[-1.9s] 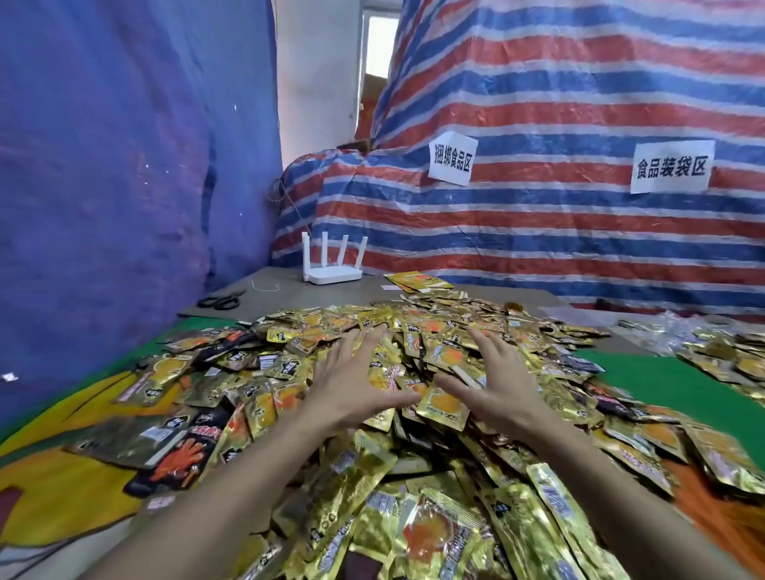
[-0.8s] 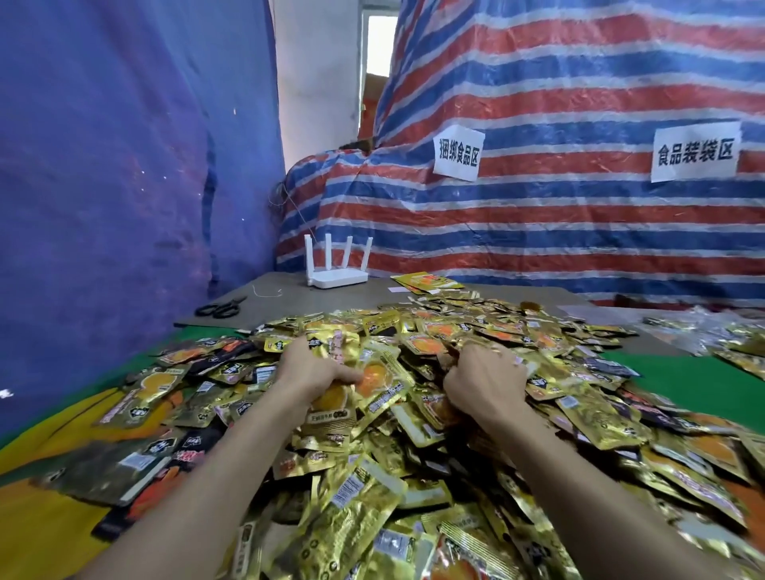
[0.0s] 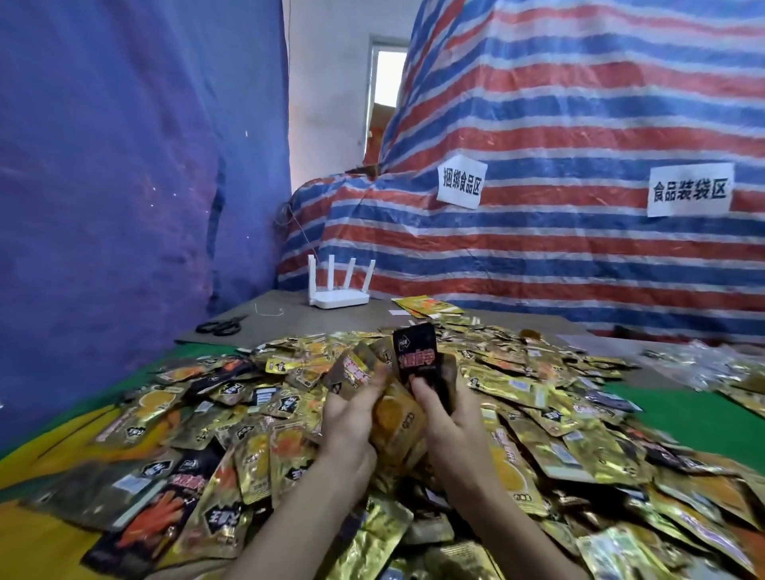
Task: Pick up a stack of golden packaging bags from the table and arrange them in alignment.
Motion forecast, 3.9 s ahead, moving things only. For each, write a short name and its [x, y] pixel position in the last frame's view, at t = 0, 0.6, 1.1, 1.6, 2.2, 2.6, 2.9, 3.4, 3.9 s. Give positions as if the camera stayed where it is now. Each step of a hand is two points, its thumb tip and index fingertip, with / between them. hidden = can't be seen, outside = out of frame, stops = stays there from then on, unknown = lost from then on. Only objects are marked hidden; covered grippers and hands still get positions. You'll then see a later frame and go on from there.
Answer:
stack of golden snack bags: [392, 392] [411, 396] [430, 416] [430, 432] [441, 436] [447, 421] [475, 432] [484, 467] [469, 445]
left hand: [392, 362]/[376, 382] [424, 408]/[392, 394] [461, 453]/[435, 393] [465, 459]/[442, 412] [462, 454]/[469, 404] [476, 440]/[467, 388] [513, 456]/[492, 399] [518, 496]/[515, 426] [505, 474]/[497, 422]
right hand: [412, 379]/[406, 367] [424, 387]/[420, 381] [475, 367]/[424, 379] [446, 390]/[418, 383] [454, 396]/[444, 355] [505, 372]/[490, 358] [696, 466]/[683, 462] outside outside

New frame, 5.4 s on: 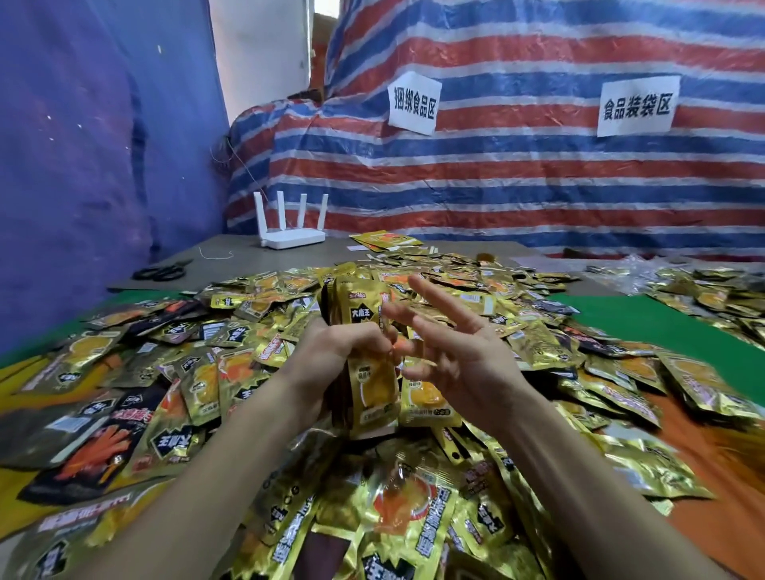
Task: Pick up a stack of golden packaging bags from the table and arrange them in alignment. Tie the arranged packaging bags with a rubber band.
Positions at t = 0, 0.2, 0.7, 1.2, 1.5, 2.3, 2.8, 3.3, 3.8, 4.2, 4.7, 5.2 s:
stack of golden snack bags: [362, 356] [353, 357] [328, 320] [354, 327] [361, 327] [377, 325] [594, 306] [662, 380] [636, 371] [650, 372] stops
thin yellow rubber band: [400, 338] [390, 339] [360, 339] [358, 315] [366, 314] [382, 309] hidden hidden hidden hidden hidden hidden
left hand: [390, 349]/[394, 348] [379, 344]/[387, 344] [354, 292]/[343, 293] [356, 290]/[386, 302] [365, 292]/[398, 303] [407, 312]/[421, 323] [490, 365]/[461, 332] [470, 387]/[469, 371] [468, 388]/[461, 373] [471, 407]/[410, 333] [432, 387]/[404, 355] [402, 376]/[405, 350]
right hand: [413, 323]/[403, 279] [395, 336]/[393, 282] [336, 386]/[354, 297] [348, 376]/[373, 299] [355, 378]/[381, 298] [370, 388]/[388, 292] [559, 341]/[602, 319] [629, 373]/[659, 388] [603, 363]/[638, 380] [464, 318]/[524, 307] [463, 344]/[496, 346] [471, 355]/[471, 340]

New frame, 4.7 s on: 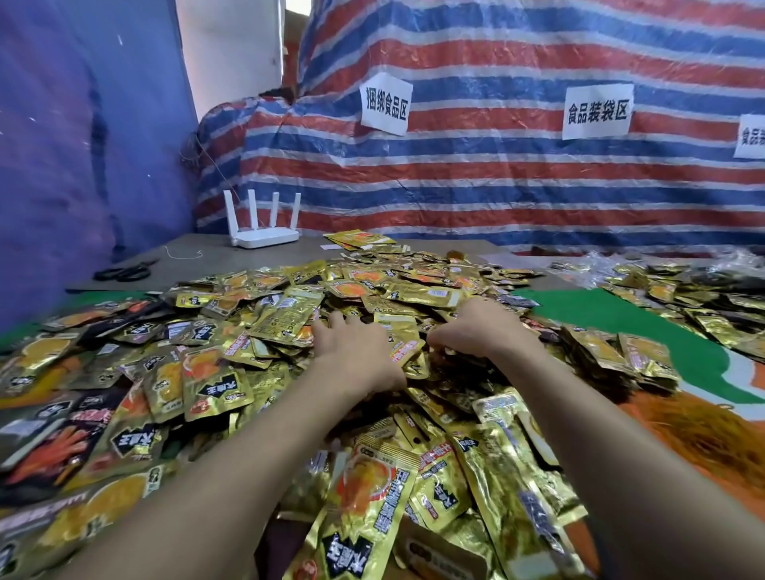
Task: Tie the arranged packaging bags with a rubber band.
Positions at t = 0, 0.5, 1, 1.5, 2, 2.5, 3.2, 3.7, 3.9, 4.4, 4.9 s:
stack of golden snack bags: hidden [400, 338] [332, 318] [347, 287] [361, 305] [353, 311] [325, 296] [335, 320] [344, 325] [321, 312] [358, 333]
left hand: [398, 378]/[372, 348] [369, 368]/[372, 344] [324, 310]/[313, 320] [335, 296]/[354, 333] [365, 359]/[386, 358] [375, 306]/[382, 318] [354, 311]/[340, 306] [377, 324]/[297, 238] [384, 324]/[326, 245] [349, 325]/[329, 268] [387, 354]/[383, 282]
right hand: [427, 336]/[459, 337] [435, 346]/[436, 333] [424, 282]/[422, 295] [379, 295]/[366, 284] [353, 296]/[367, 279] [357, 302]/[356, 286] [347, 317]/[333, 317] [350, 328]/[321, 336] [357, 323]/[319, 324] [332, 329]/[312, 350] [431, 308]/[426, 290]

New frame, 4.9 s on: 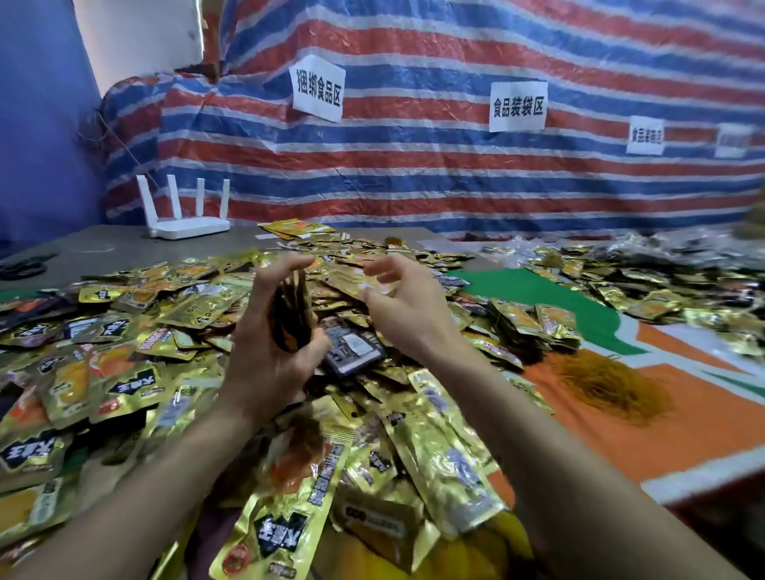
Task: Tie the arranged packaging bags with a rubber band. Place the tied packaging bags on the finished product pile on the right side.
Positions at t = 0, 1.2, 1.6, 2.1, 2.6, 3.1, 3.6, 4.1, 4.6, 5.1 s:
stack of golden snack bags: [292, 313] [328, 339] [326, 338] [323, 336] [322, 335] [282, 337] [243, 334] [224, 335] [227, 350] [219, 309]
thin yellow rubber band: hidden hidden hidden hidden hidden hidden hidden [294, 308] [314, 280] [277, 309]
left hand: [324, 333]/[315, 260] [348, 364]/[361, 293] [346, 362]/[358, 294] [345, 359]/[354, 290] [343, 357]/[353, 287] [313, 324]/[302, 253] [273, 323]/[273, 263] [243, 310]/[278, 297] [254, 332]/[279, 328] [249, 278]/[206, 235]
right hand: [367, 286]/[362, 269] [569, 353]/[576, 358] [565, 353]/[567, 354] [586, 347]/[588, 346] [610, 320]/[612, 328] [345, 285]/[346, 290] [280, 293]/[278, 304] [300, 301]/[275, 324] [312, 282]/[294, 250] [254, 334]/[262, 290]

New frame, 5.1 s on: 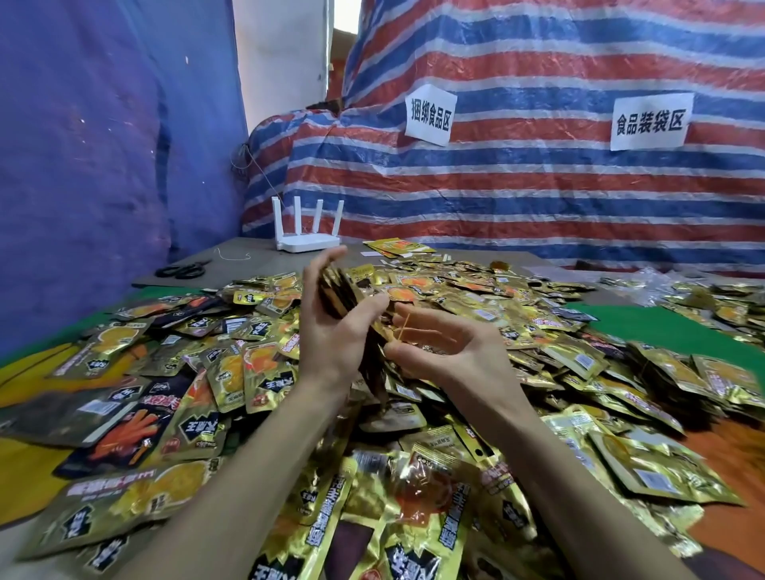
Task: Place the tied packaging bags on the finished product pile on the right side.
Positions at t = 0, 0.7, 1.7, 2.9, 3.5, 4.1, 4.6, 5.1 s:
stack of golden snack bags: [356, 323] [352, 317] [386, 333] [672, 292] [731, 333] [730, 367] stops
thin yellow rubber band: [409, 329] [387, 340] [393, 327] hidden hidden hidden hidden hidden
left hand: [385, 296]/[353, 252] [350, 264]/[302, 254] [383, 304]/[373, 306] [514, 402]/[495, 324] [499, 394]/[488, 336] [420, 404]/[371, 326] [377, 468]/[309, 439] [387, 399]/[340, 383]
right hand: [388, 351]/[394, 309] [357, 363]/[380, 307] [371, 366]/[400, 331] [631, 314]/[681, 294] [663, 341]/[712, 348] [459, 422]/[477, 339] [409, 352]/[477, 344] [453, 393]/[479, 364]

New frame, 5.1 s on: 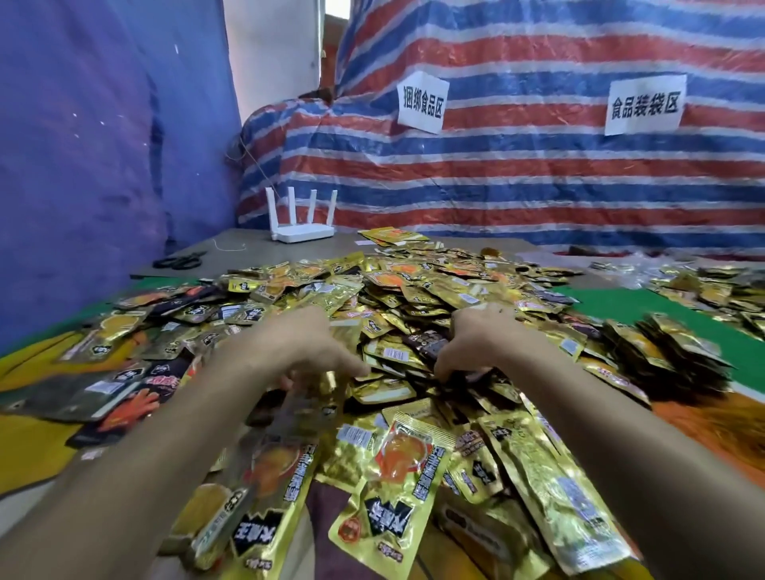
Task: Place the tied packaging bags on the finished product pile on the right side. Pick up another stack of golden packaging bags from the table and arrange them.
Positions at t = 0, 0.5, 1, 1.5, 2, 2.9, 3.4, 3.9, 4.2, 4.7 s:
stack of golden snack bags: hidden hidden [417, 339] [420, 309] [393, 300] [390, 296] [379, 314] [438, 306] [405, 322] [398, 312]
left hand: [370, 375]/[327, 362] [406, 389]/[365, 350] [389, 364]/[359, 304] [385, 331]/[398, 318] [369, 280]/[337, 279] [375, 284]/[360, 248] [395, 299]/[405, 292] [472, 317]/[448, 319] [439, 314]/[391, 222] [425, 319]/[394, 245]
right hand: [434, 369]/[460, 343] [442, 370]/[448, 342] [450, 345]/[446, 316] [441, 282]/[436, 274] [431, 286]/[419, 275] [385, 295]/[390, 278] [397, 310]/[411, 280] [420, 315]/[401, 317] [394, 304]/[360, 319] [407, 320]/[396, 305]

